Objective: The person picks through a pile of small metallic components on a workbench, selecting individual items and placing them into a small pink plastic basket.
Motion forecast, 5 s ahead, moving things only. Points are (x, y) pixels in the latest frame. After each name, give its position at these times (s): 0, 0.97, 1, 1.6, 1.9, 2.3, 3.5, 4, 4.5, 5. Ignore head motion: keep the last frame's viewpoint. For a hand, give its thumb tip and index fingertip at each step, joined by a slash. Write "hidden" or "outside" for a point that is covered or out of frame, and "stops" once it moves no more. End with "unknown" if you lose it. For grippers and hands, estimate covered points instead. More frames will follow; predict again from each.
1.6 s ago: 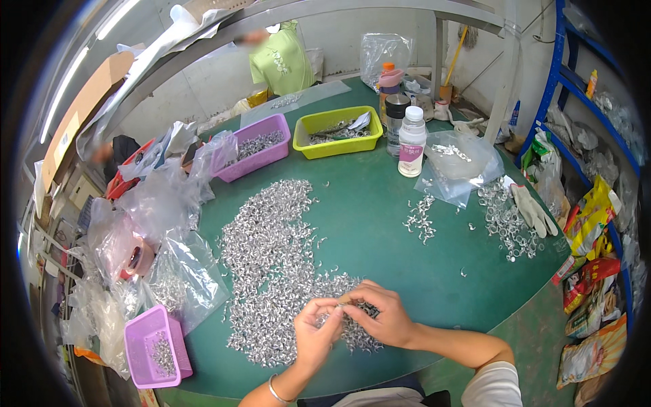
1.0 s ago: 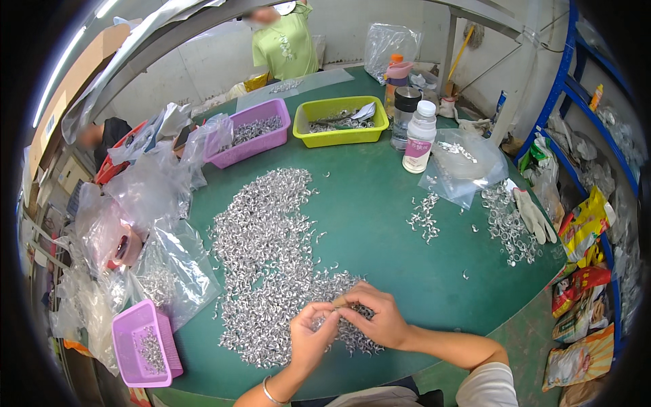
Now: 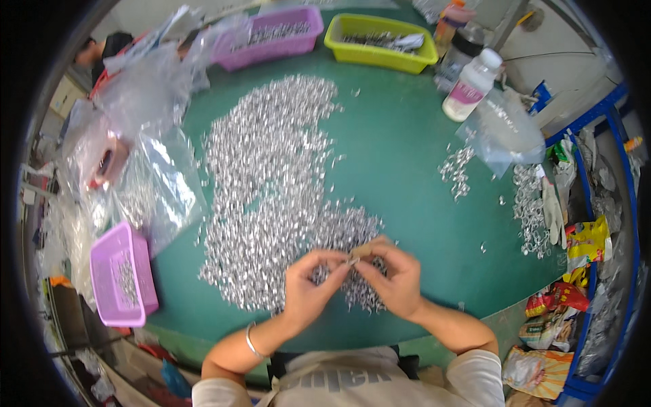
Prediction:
handful of small silver metal parts: (320, 273) (326, 287) (326, 287) (328, 286) (325, 284) (322, 279) (319, 282) (321, 279) (326, 291) (325, 289)
small curved silver metal part: (352, 261) (342, 278) (340, 278) hidden hidden hidden hidden hidden hidden hidden
small curved silver metal part: hidden hidden hidden (348, 198) (369, 245) (366, 261) (355, 270) stops
left hand: (343, 269)/(344, 258) (335, 269)/(340, 278) (334, 269)/(338, 279) (339, 265)/(338, 279) (332, 261)/(337, 273) (326, 249)/(342, 251) (352, 277)/(348, 269) stops
right hand: (357, 266)/(357, 254) (369, 247)/(370, 238) (375, 237)/(375, 227) (355, 201)/(352, 195) (375, 244)/(362, 237) (373, 261)/(361, 256) (362, 271)/(355, 267) stops

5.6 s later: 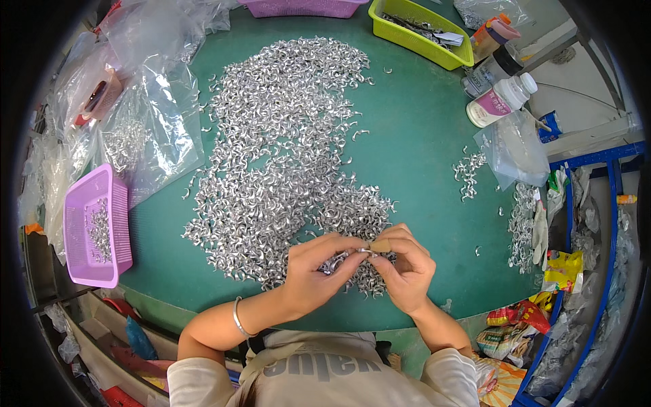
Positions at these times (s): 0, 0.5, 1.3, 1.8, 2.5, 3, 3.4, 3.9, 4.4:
handful of small silver metal parts: (332, 264) (328, 267) (328, 257) (321, 238) (307, 231) (315, 222) (324, 255) (321, 250) (321, 251)
small curved silver metal part: hidden hidden hidden hidden hidden (362, 168) (363, 240) (364, 246) (363, 247)
left hand: (360, 255)/(362, 243) (358, 259)/(359, 249) (357, 249)/(357, 234) (346, 227)/(349, 222) (311, 192)/(320, 214) (341, 211)/(351, 203) (355, 247)/(358, 234) (352, 252)/(355, 242) (352, 250)/(356, 242)
right hand: (368, 259)/(375, 246) (363, 267)/(372, 256) (374, 243)/(381, 232) (315, 42)/(318, 39) (363, 237)/(354, 212) (370, 167)/(367, 164) (367, 247)/(367, 235) (365, 253)/(368, 239) (366, 255)/(371, 238)

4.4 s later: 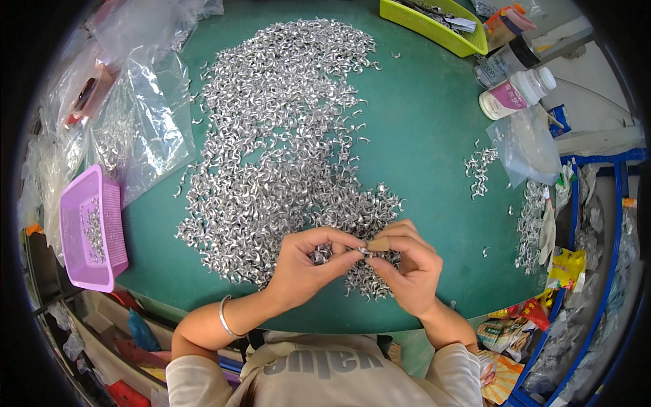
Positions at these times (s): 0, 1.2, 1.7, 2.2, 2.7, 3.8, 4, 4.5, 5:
handful of small silver metal parts: (320, 254) hidden hidden hidden hidden (322, 315) (320, 322) (312, 323) (85, 274)
small curved silver metal part: hidden hidden hidden hidden hidden (363, 308) (364, 313) (357, 321) hidden
small heap of silver metal parts: hidden (375, 261) (375, 261) (374, 267) (398, 214) (418, 216) stops
left hand: (354, 254)/(359, 245) (226, 195)/(227, 175) (312, 122)/(320, 115) (307, 234)/(322, 214) (318, 269)/(341, 246) (356, 315)/(358, 304) (354, 321)/(358, 311) (338, 322)/(338, 315) (89, 250)/(81, 242)
right hand: (369, 259)/(375, 242) (356, 108)/(357, 87) (340, 194)/(326, 163) (378, 271)/(369, 249) (394, 244)/(387, 227) (368, 313)/(366, 300) (367, 317)/(370, 304) (367, 320)/(375, 310) (356, 280)/(364, 270)

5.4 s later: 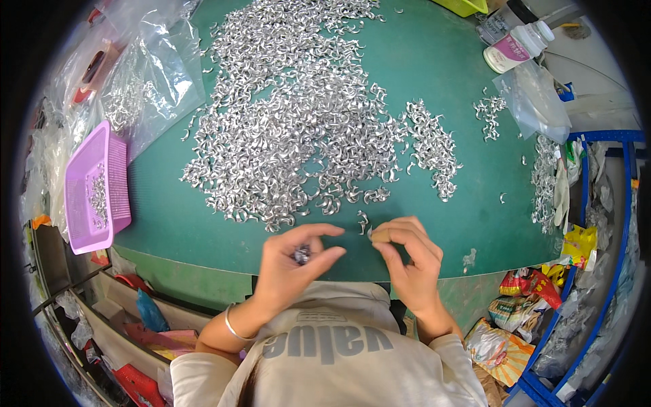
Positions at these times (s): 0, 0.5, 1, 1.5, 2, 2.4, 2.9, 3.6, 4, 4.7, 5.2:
handful of small silver metal parts: (302, 254) (318, 269) (320, 274) (322, 276) (318, 275) (319, 276) (301, 275) (227, 252) (314, 272) stops
small curved silver metal part: (370, 233) (365, 256) (364, 260) (367, 262) (362, 260) (365, 262) (347, 254) hidden hidden hidden hidden
small curved silver metal part: hidden hidden hidden hidden hidden hidden hidden (373, 232) (361, 262) (360, 266) (359, 271)
left hand: (335, 250)/(336, 234) (358, 263)/(359, 249) (360, 265)/(362, 252) (362, 267)/(363, 256) (355, 265)/(358, 253) (356, 267)/(359, 256) (337, 260)/(335, 251) (255, 236)/(251, 220) (353, 269)/(356, 248) (352, 270)/(354, 257) (351, 271)/(353, 257)
right hand: (378, 241)/(382, 233) (366, 262)/(375, 237) (364, 264)/(368, 241) (365, 266)/(368, 245) (365, 267)/(374, 243) (364, 266)/(371, 243) (370, 256)/(375, 236) (375, 241)/(370, 223) (369, 266)/(363, 248) (369, 272)/(366, 260) (366, 277)/(364, 266)

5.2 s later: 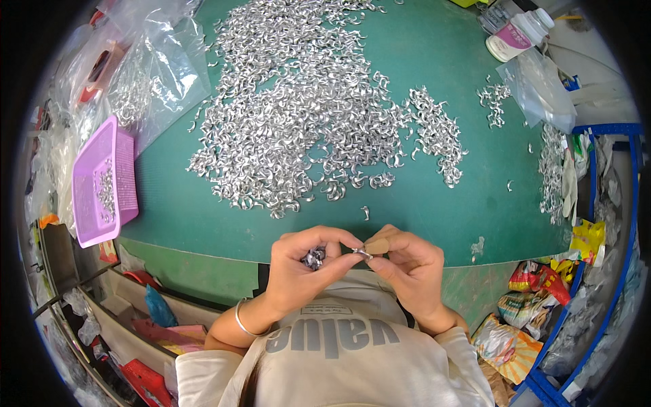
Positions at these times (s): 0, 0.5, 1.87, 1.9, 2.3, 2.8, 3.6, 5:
handful of small silver metal parts: (313, 258) (298, 241) (315, 261) (313, 254) (297, 247) (298, 238) (305, 259) (90, 225)
small curved silver metal part: (362, 253) (340, 233) (338, 223) (338, 223) (341, 221) (348, 225) (353, 250) hidden
small curved silver metal part: (365, 213) (365, 213) (357, 265) (344, 258) hidden hidden hidden hidden
left hand: (355, 255)/(357, 241) (334, 234)/(332, 225) (345, 261)/(348, 256) (338, 258)/(341, 255) (299, 226)/(312, 233) (327, 231)/(328, 223) (345, 255)/(344, 241) (93, 200)/(93, 197)
right hand: (370, 261)/(368, 250) (373, 226)/(379, 207) (359, 272)/(371, 254) (360, 270)/(372, 250) (352, 234)/(352, 223) (353, 229)/(349, 216) (360, 257)/(363, 242) (389, 218)/(391, 198)

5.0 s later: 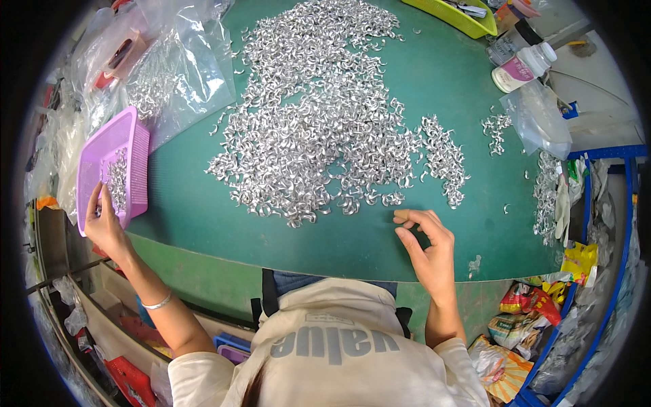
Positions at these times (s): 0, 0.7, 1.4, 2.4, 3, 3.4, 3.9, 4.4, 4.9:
handful of small silver metal parts: (99, 211) (163, 232) (303, 261) (398, 199) (392, 217) (389, 218) (393, 223) (382, 237) (369, 264)
small curved silver metal part: hidden hidden hidden (439, 196) (426, 219) (426, 222) (429, 228) (420, 241) (418, 264)
left hand: (105, 185)/(105, 183) outside (337, 257)/(352, 250) (429, 207)/(429, 197) (423, 225)/(427, 215) (423, 228)/(425, 216) (429, 235)/(430, 219) (420, 246)/(423, 232) (418, 271)/(416, 259)
right hand: (399, 233)/(402, 214) (439, 209)/(453, 194) (370, 225)/(383, 188) (443, 210)/(451, 192) (428, 228)/(438, 210) (429, 229)/(440, 207) (431, 232)/(434, 212) (428, 241)/(428, 219) (427, 260)/(425, 238)

